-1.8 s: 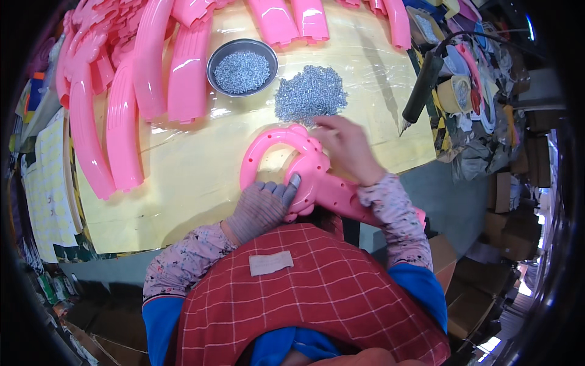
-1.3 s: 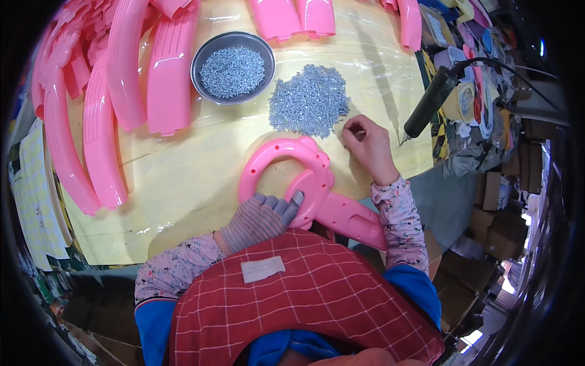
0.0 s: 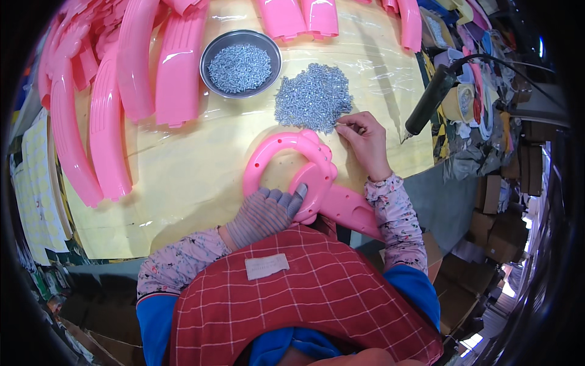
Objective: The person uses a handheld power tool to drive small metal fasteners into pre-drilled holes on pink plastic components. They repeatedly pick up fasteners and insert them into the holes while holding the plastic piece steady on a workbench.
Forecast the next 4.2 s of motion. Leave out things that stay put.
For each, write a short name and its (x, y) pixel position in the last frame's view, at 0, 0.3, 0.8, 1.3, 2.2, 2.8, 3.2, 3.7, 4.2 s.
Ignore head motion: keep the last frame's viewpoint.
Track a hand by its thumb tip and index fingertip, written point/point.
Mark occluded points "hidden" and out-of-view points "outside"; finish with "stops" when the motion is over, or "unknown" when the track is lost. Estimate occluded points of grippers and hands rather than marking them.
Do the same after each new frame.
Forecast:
pink plastic piece with ring handle: (324, 196) (326, 196) (321, 188) (326, 183) (326, 216) (340, 219) (335, 221) (341, 219) (339, 227)
left hand: (289, 212)/(300, 187) (286, 208)/(300, 188) (293, 219)/(296, 177) (297, 228)/(297, 171) (286, 220)/(304, 201) (301, 219)/(321, 207) (304, 217)/(322, 206) (305, 220)/(323, 208) (316, 220)/(329, 205)
right hand: (340, 129)/(341, 123) (336, 135)/(336, 131) (338, 152)/(338, 147) (305, 216)/(305, 211) (358, 158)/(360, 154) (332, 161)/(332, 154) (304, 175)/(298, 164) (326, 143)/(327, 137) (289, 197)/(288, 186)

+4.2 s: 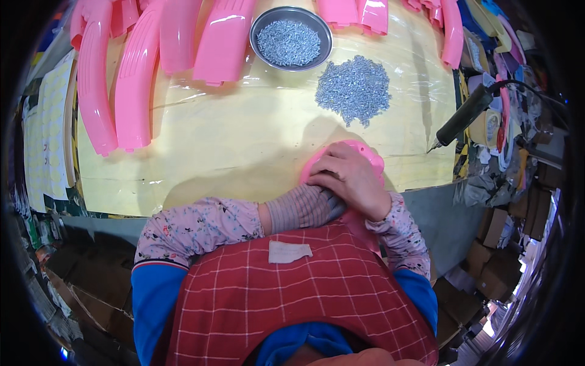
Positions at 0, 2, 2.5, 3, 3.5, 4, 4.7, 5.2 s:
pink plastic piece with ring handle: (355, 222) (355, 204) (355, 204) (356, 204) (356, 204) (359, 205) (358, 204) (352, 198)
black electric screwdriver: (464, 115) (440, 145) (434, 144) (422, 145) (415, 143) (411, 160) (382, 181) (374, 173)
left hand: (333, 210)/(348, 198) (318, 202)/(344, 195) (318, 201)/(344, 194) (324, 201)/(346, 194) (325, 201)/(345, 195) (327, 202)/(344, 194) (346, 199)/(342, 182) (339, 199)/(349, 189)
right hand: (314, 180)/(314, 170) (432, 161)/(420, 99) (418, 157)/(401, 99) (410, 175)/(390, 97) (402, 179)/(380, 105) (398, 193)/(373, 110) (381, 224)/(358, 139) (356, 206)/(328, 134)

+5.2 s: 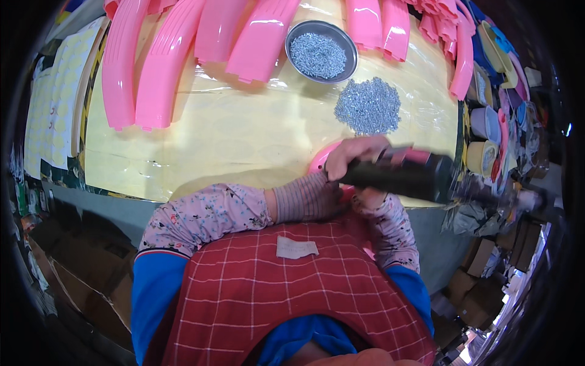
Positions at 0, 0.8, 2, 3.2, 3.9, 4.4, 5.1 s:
pink plastic piece with ring handle: (353, 209) (352, 215) (359, 212) (331, 157) stops
black electric screwdriver: (395, 177) (429, 219) (461, 142) stops
handful of small metal screws: hidden hidden hidden hidden (294, 162) (295, 161) (302, 189)
left hand: (342, 208)/(351, 200) (326, 206)/(344, 201) (336, 216)/(340, 207) (294, 106)/(305, 96) (274, 133)/(315, 151) (275, 135)/(314, 149) (291, 164)/(332, 173)
right hand: (370, 208)/(352, 143) (416, 243)/(413, 181) (402, 139)/(412, 128) (324, 68)/(323, 63) (342, 144)/(339, 137) (339, 143)/(333, 140) (320, 188)/(318, 179)

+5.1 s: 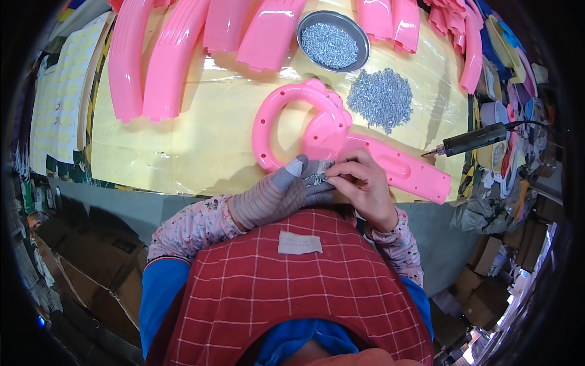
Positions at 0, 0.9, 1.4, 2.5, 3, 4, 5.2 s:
handful of small metal screws: (316, 179) (346, 165) (350, 187) (385, 179) (372, 194) (404, 191) (424, 192)
left hand: (305, 154)/(346, 163) (339, 140)/(363, 157) (354, 162)/(379, 180) (381, 152)/(395, 174) (374, 171)/(384, 193) (408, 165)/(416, 185) (435, 172)/(433, 192)
right hand: (333, 179)/(331, 170) (366, 163)/(367, 154) (355, 189)/(358, 182) (388, 182)/(396, 172) (386, 184)/(391, 179) (401, 202)/(408, 195) (427, 197)/(433, 192)

